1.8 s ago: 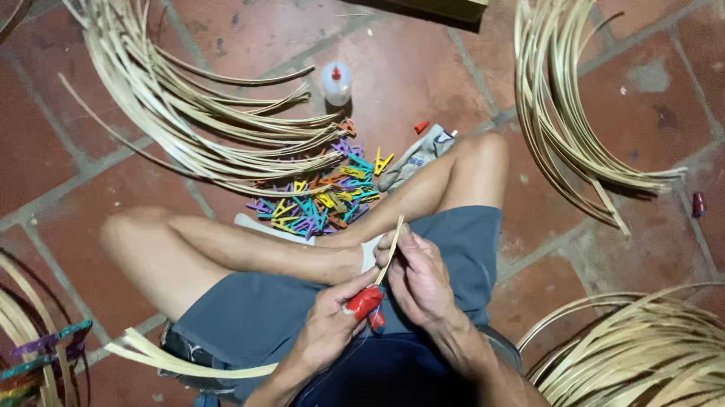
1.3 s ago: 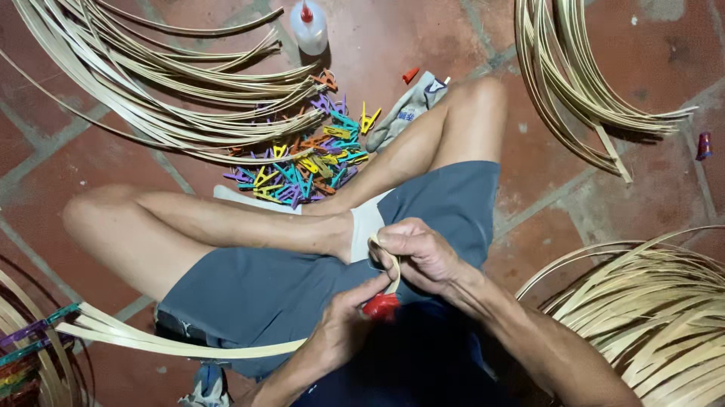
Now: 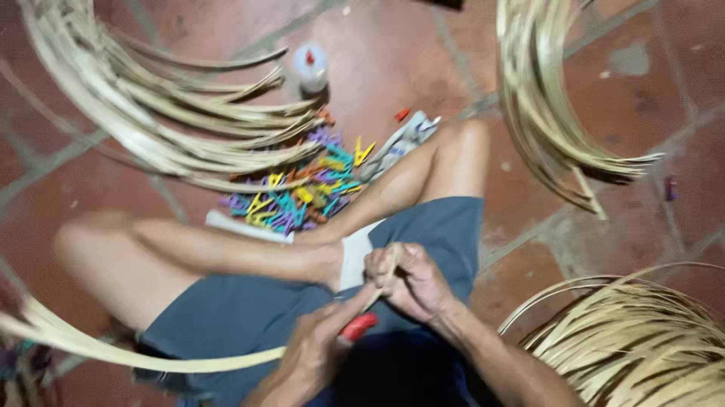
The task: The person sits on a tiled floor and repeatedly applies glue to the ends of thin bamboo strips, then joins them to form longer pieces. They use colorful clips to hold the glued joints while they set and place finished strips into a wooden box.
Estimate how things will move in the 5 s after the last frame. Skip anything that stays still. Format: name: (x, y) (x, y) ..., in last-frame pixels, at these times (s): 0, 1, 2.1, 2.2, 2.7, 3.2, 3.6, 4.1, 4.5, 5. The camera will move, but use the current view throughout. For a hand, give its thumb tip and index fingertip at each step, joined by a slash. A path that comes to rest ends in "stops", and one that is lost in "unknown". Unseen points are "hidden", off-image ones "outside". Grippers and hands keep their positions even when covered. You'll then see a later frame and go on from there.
bunch of curved bamboo strips: (244, 362) (149, 146) hidden hidden hidden hidden hidden hidden hidden hidden
bunch of curved bamboo strips: hidden (609, 122) (247, 361) (241, 365) (220, 402) (235, 394) (236, 395) (240, 395) (294, 345) (179, 167)
left hand: (355, 325)/(372, 281) (258, 180)/(264, 150) (330, 325)/(342, 319) (339, 326)/(349, 323) (347, 293)/(360, 290) (359, 284)/(373, 275) (394, 296)/(402, 304) (395, 308)/(407, 314) (367, 302)/(372, 270) (265, 196)/(275, 172)
right hand: (403, 251)/(386, 272) (589, 141)/(581, 144) (379, 267)/(381, 263) (388, 254)/(388, 246) (353, 245)/(336, 215) (380, 222)/(363, 243) (369, 241)/(380, 268) (366, 258)/(386, 280) (400, 241)/(386, 259) (535, 138)/(542, 136)

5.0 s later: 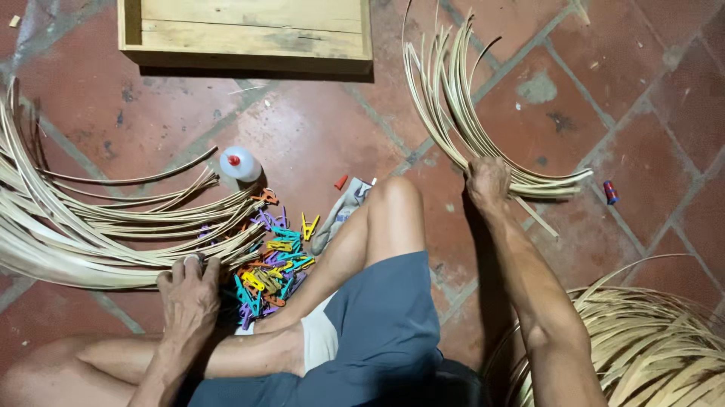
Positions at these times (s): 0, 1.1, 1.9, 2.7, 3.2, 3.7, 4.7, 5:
bunch of curved bamboo strips: (455, 153) (551, 137) outside outside outside outside outside outside
left hand: (207, 282)/(215, 254) (213, 269)/(195, 243) outside/(255, 399) (322, 366)/(336, 360) (330, 359)/(343, 337) (345, 365)/(356, 347) (358, 401)/(368, 394) (347, 386)/(361, 390)
right hand: (466, 169)/(472, 166) (521, 169)/(505, 171) (281, 372)/(287, 359) (348, 265)/(323, 277) (344, 299)/(332, 290) (352, 296)/(346, 318) (332, 348)/(360, 364) (338, 314)/(343, 351)

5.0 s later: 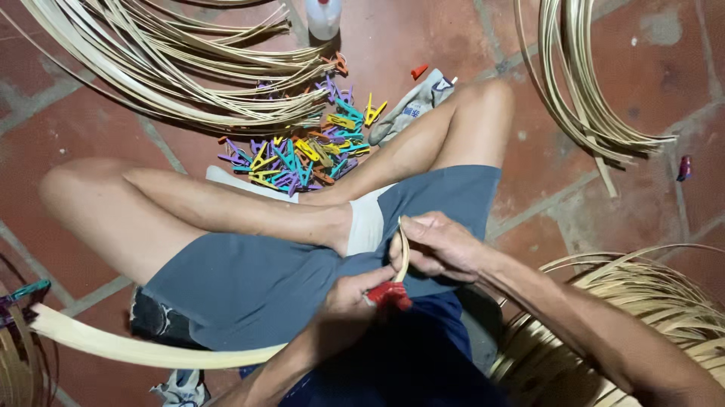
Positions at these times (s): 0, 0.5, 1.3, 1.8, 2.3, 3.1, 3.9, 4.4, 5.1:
bunch of curved bamboo strips: (232, 358) (252, 345) (190, 121) (178, 103) hidden hidden hidden hidden hidden
bunch of curved bamboo strips: hidden hidden (547, 99) (666, 59) (672, 142) (204, 326) (231, 340) (242, 337) (229, 358)
left hand: (395, 289)/(408, 296) (397, 287)/(405, 268) (284, 155)/(299, 133) (288, 160)/(275, 124) (271, 179)/(266, 139) (293, 300)/(305, 296) (352, 266)/(366, 260) (391, 273)/(399, 274) (379, 275)/(390, 257)
right hand: (404, 220)/(401, 255) (402, 213)/(396, 246) (553, 121)/(556, 122) (657, 81)/(657, 76) (598, 160)/(594, 157) (352, 259)/(355, 247) (396, 197)/(370, 197) (386, 207)/(385, 231) (397, 212)/(382, 239)

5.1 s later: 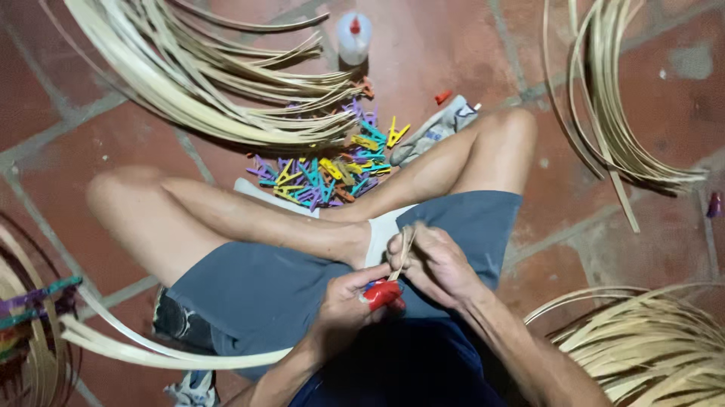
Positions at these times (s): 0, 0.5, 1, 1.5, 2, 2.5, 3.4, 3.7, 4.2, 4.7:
bunch of curved bamboo strips: (244, 362) (253, 347) (264, 342) (213, 155) hidden hidden hidden hidden hidden hidden
bunch of curved bamboo strips: hidden hidden hidden (563, 102) outside (644, 134) (247, 321) (239, 329) (263, 338) (270, 328)
straight flat bamboo strip: (594, 113) (594, 113) (594, 113) (594, 113) (617, 104) (572, 123) stops
left hand: (393, 288)/(405, 270) (401, 311)/(412, 309) (385, 313)/(401, 284) (292, 173)/(308, 147) (295, 173)/(295, 133) (293, 175)/(294, 138) (334, 326)/(338, 297) (350, 293)/(354, 296) (386, 270)/(398, 264) (408, 283)/(416, 280)
right hand: (415, 225)/(399, 251) (397, 250)/(404, 270) (413, 248)/(401, 269) (559, 134)/(574, 129) (724, 97)/(709, 88) (590, 156)/(596, 149) (362, 285)/(348, 276) (389, 277)/(384, 268) (425, 210)/(403, 210) (414, 216)/(411, 239)

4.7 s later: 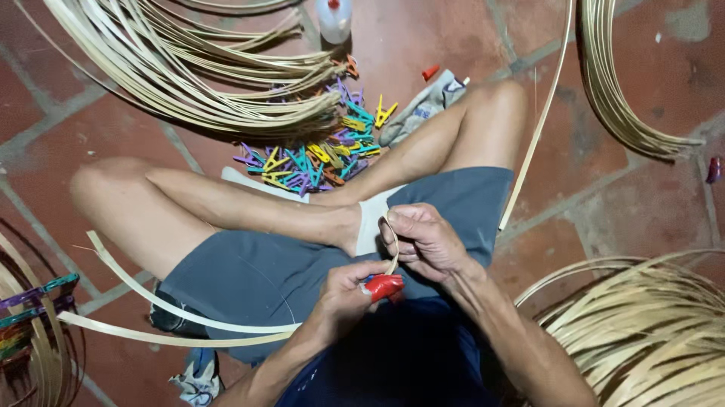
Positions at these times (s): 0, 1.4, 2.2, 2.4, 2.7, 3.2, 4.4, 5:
bunch of curved bamboo strips: (255, 335) (218, 129) hidden hidden hidden hidden hidden hidden
straight flat bamboo strip: (551, 96) (576, 53) (585, 23) (615, 39) (633, 42) (552, 94) (631, 56) (566, 107)
left hand: (393, 283)/(402, 279) (288, 166)/(302, 146) (281, 175)/(279, 154) (280, 179)/(279, 153) (291, 173)/(285, 154) (295, 172)/(285, 158) (277, 188)/(273, 163) (286, 176)/(278, 159)
right hand: (394, 216)/(392, 238) (564, 157)/(568, 154) (595, 116)/(596, 116) (596, 135)/(592, 132) (600, 153)/(602, 139) (538, 193)/(538, 189) (617, 117)/(623, 116) (567, 136)/(568, 134)

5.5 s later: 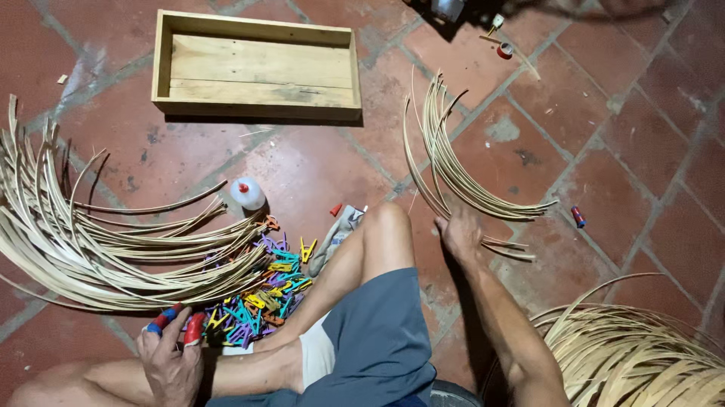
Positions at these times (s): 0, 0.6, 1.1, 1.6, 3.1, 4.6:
bunch of curved bamboo strips: (436, 203) (519, 162) (413, 185) outside outside (96, 331)
left hand: (199, 325)/(188, 309) (192, 325)/(179, 311) (219, 389)/(207, 369) outside (300, 399)/(310, 365) (187, 328)/(196, 297)
right hand: (440, 218)/(450, 198) (500, 188)/(495, 188) (409, 241)/(403, 237) outside (292, 321)/(295, 351) (442, 189)/(448, 182)

